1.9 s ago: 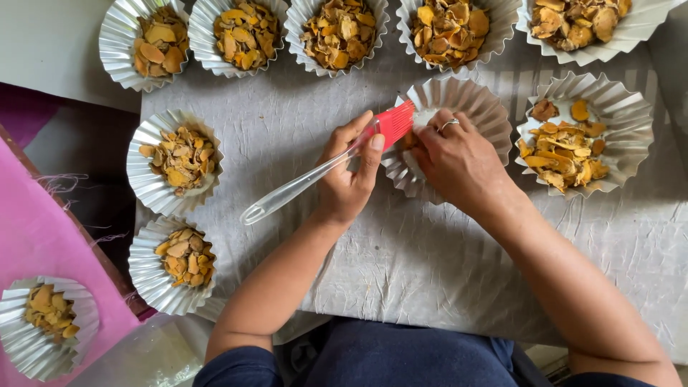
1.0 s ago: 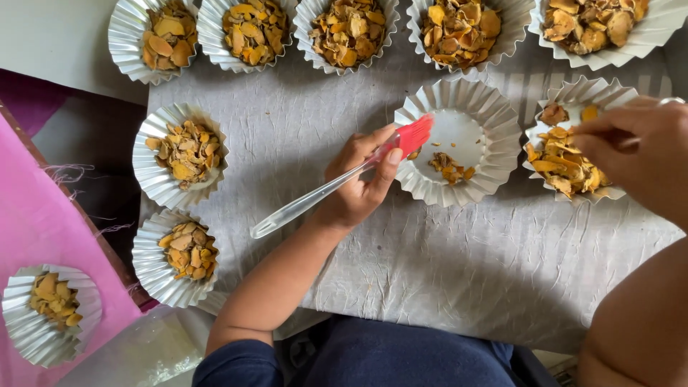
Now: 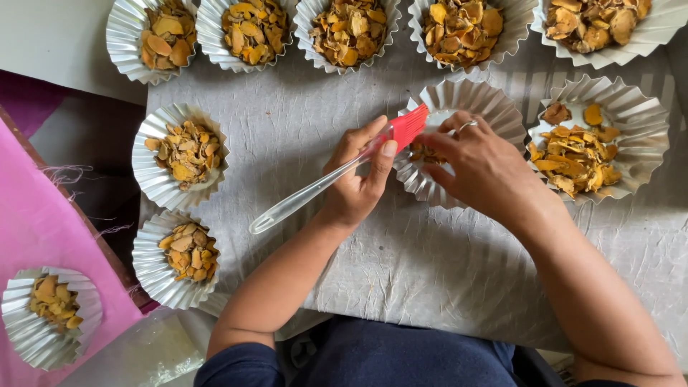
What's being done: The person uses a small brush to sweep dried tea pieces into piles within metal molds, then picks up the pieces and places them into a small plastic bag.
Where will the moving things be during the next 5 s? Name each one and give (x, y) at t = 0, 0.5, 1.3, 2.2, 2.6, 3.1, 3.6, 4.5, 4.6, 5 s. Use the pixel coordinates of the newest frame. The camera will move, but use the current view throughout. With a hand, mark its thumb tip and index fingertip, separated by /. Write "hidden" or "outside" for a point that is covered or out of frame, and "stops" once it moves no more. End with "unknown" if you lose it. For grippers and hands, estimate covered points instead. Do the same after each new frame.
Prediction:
red silicone brush with clear handle: (358, 160) (359, 159) (385, 175) (379, 178) (372, 171) (367, 170) (368, 168) (372, 174) (369, 172) (365, 168)
left hand: (392, 146)/(383, 119) (392, 147)/(383, 120) (411, 172)/(411, 143) (409, 166)/(404, 141) (403, 158)/(398, 133) (404, 152)/(399, 127) (405, 154)/(398, 128) (404, 162)/(400, 137) (402, 160)/(397, 134) (403, 153)/(396, 128)
right hand: (426, 166)/(425, 147) (427, 172)/(445, 130) (463, 144)/(453, 130) (583, 147)/(594, 122) (462, 188)/(468, 169) (455, 161)/(464, 135) (427, 147)/(434, 146) (582, 152)/(590, 131) (563, 139)/(574, 124) (439, 150)/(441, 146)

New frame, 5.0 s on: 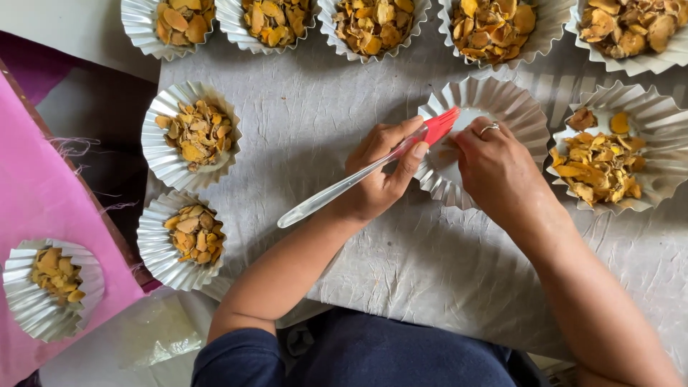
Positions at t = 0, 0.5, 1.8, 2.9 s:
red silicone brush with clear handle: (387, 159) (383, 157) (279, 149) outside
left hand: (425, 147)/(420, 121) (420, 145)/(413, 116) (334, 100)/(332, 78) (452, 80)/(441, 48)
right hand: (457, 147)/(459, 143) (441, 156)/(445, 157) (590, 218)/(597, 179) (581, 224)/(596, 209)

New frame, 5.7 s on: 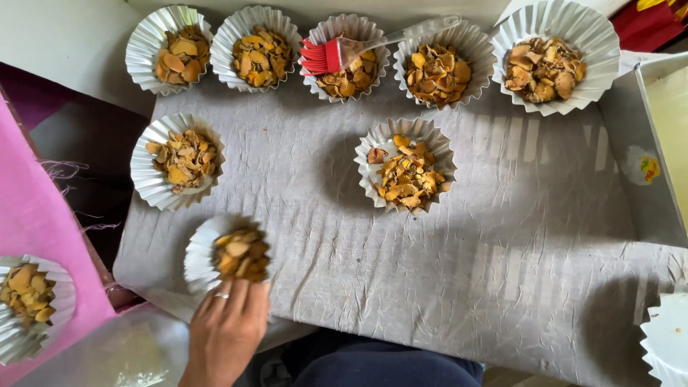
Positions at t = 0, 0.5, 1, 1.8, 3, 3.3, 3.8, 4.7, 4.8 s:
fluted metal mold with tea pieces: (228, 256) (274, 164) (273, 155) stops
small clear plastic bag: hidden hidden (590, 246) (507, 213) (517, 182) (506, 178) (495, 182) (494, 179) (490, 178)
dried yellow tea pieces: (410, 176) (410, 176) (410, 176) (410, 176) (410, 176) (429, 180) (425, 179) (415, 157) (417, 140)
left hand: (263, 283)/(256, 297) (293, 203)/(289, 204) (387, 244)/(371, 200) (493, 257)/(478, 219) (411, 207)/(411, 173) (405, 204)/(413, 182) (412, 202)/(416, 175) (415, 171)/(416, 164) (424, 163)/(427, 144)

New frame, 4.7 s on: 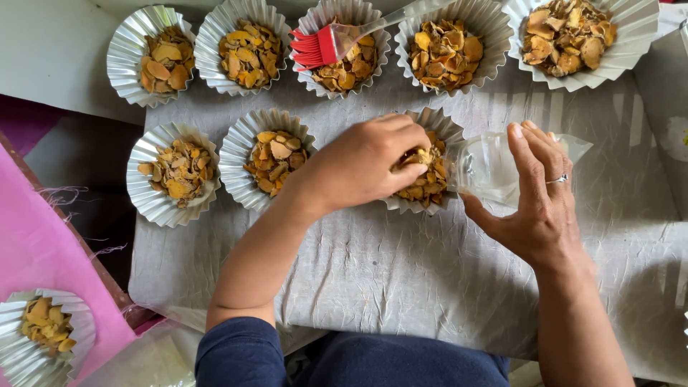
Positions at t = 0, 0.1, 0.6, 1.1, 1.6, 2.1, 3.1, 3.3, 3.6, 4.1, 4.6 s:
small clear plastic bag: (510, 167) (506, 167) (496, 169) (551, 161) (512, 169) (506, 173) (554, 177) (535, 158) (536, 175) (496, 179) (487, 175)
dried yellow tea pieces: (420, 158) (421, 149) (464, 162) (534, 169) (520, 186) (512, 194) (520, 176) (522, 165) (538, 181) (493, 189) (475, 183)
left hand: (421, 166)/(422, 157) (431, 161)/(433, 139) (462, 177)/(471, 130) (432, 175)/(443, 144) (415, 173)/(434, 161) (426, 163)/(427, 150) (426, 161)/(435, 128) (393, 178)/(418, 152) (392, 167)/(409, 169) (408, 168)/(416, 154) (430, 178)/(438, 151)
right hand: (464, 188)/(512, 134) (460, 186)/(515, 136) (448, 194)/(530, 131) (510, 173)/(622, 132) (485, 187)/(532, 132) (467, 195)/(509, 138) (508, 197)/(614, 146) (489, 180)/(590, 123) (501, 188)/(576, 133) (467, 193)/(506, 141) (436, 194)/(470, 145)

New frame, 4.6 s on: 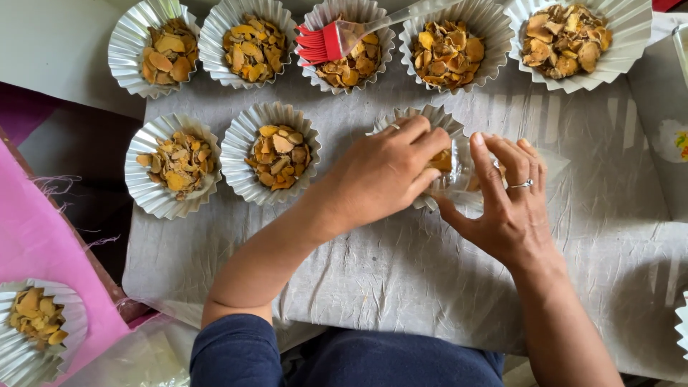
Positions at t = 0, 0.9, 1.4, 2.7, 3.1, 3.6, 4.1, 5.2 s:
small clear plastic bag: (489, 172) (497, 171) (549, 169) (502, 174) (483, 175) (488, 177) (493, 124) (492, 132)
dried yellow tea pieces: (484, 174) (489, 174) (534, 166) (503, 175) (478, 173) (479, 171) (481, 130) (489, 143)
left hand: (434, 174)/(443, 147) (468, 176)/(474, 166) (463, 170)/(462, 150) (417, 168)/(418, 164) (441, 174)/(438, 165) (473, 222)/(475, 187) (454, 161)/(459, 124) (467, 182)/(455, 148)
right hand: (438, 191)/(474, 142) (466, 211)/(555, 136) (505, 199)/(631, 132) (469, 198)/(567, 144) (435, 196)/(506, 149) (451, 192)/(528, 155) (546, 158)/(549, 128) (533, 163)/(524, 158)

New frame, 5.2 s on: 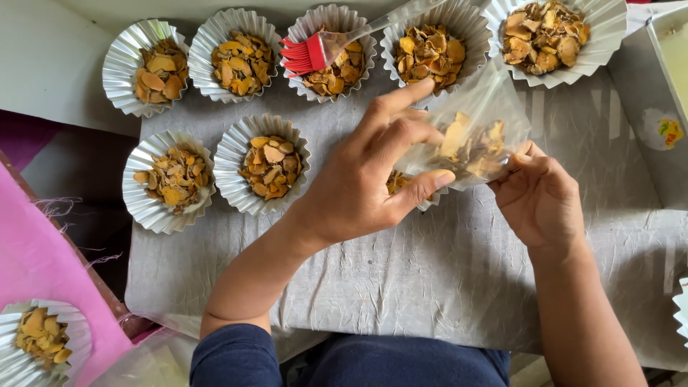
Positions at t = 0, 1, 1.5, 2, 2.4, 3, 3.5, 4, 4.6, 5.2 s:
small clear plastic bag: (473, 131) (520, 140) (500, 156) (494, 163) (492, 165) (477, 166) (514, 146) (523, 143) (512, 148) (500, 155)
dried yellow tea pieces: (471, 142) (515, 147) (500, 160) (494, 162) (495, 165) (484, 176) (507, 153) (516, 149) (507, 152) (494, 157)
left hand: (448, 182)/(433, 149) (409, 173)/(413, 149) (383, 164)/(409, 158) (391, 154)/(407, 160) (383, 154)/(404, 161) (446, 164)/(457, 138) (425, 143)/(446, 119) (391, 149)/(417, 149) (387, 179)/(426, 149) (380, 157)/(399, 162)
right hand: (519, 159)/(509, 154) (491, 174)/(553, 119) (480, 187)/(546, 130) (492, 182)/(524, 134) (494, 186)/(521, 137) (455, 188)/(493, 139) (492, 182)/(555, 127) (496, 177)/(569, 120) (493, 177)/(558, 123) (491, 179)/(542, 129)

